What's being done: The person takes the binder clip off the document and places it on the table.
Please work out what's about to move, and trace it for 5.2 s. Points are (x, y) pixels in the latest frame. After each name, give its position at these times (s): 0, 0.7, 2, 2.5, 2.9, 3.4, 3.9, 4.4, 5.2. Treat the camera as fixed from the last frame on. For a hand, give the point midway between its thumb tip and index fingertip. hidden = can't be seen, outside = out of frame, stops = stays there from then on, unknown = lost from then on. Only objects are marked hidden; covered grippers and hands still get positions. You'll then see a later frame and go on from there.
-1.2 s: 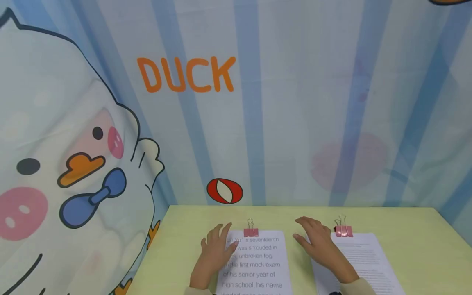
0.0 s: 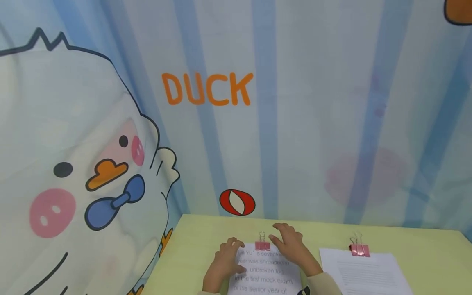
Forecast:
pink binder clip: (263, 245) (263, 245) (261, 245) (261, 242) (258, 232) (264, 233) (278, 243) (291, 247) (306, 255)
right hand: (268, 224) (259, 227) (253, 229) (254, 227) (251, 218) (258, 218) (272, 227) (283, 230) (296, 234)

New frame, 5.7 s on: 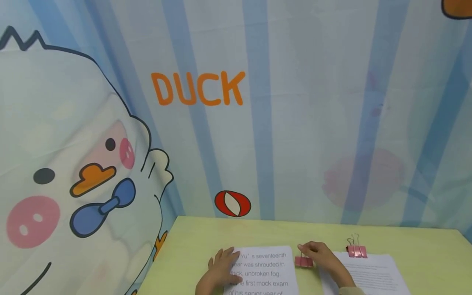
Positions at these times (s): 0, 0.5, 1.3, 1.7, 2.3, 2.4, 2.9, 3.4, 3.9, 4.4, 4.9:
left hand: (240, 257) (240, 256) (239, 257) (240, 255) (243, 251) (243, 249) (257, 241) (278, 242) (304, 251) (321, 273) (325, 282)
right hand: (294, 240) (294, 242) (294, 241) (298, 239) (303, 233) (306, 231) (316, 226) (330, 224) (347, 224) (345, 229) unknown

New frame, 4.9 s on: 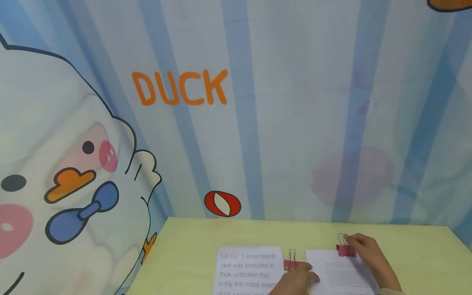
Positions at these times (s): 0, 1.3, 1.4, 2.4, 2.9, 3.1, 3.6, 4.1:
pink binder clip: hidden (346, 248) (346, 247) (350, 243) (366, 250) (373, 252) (386, 257) (401, 268)

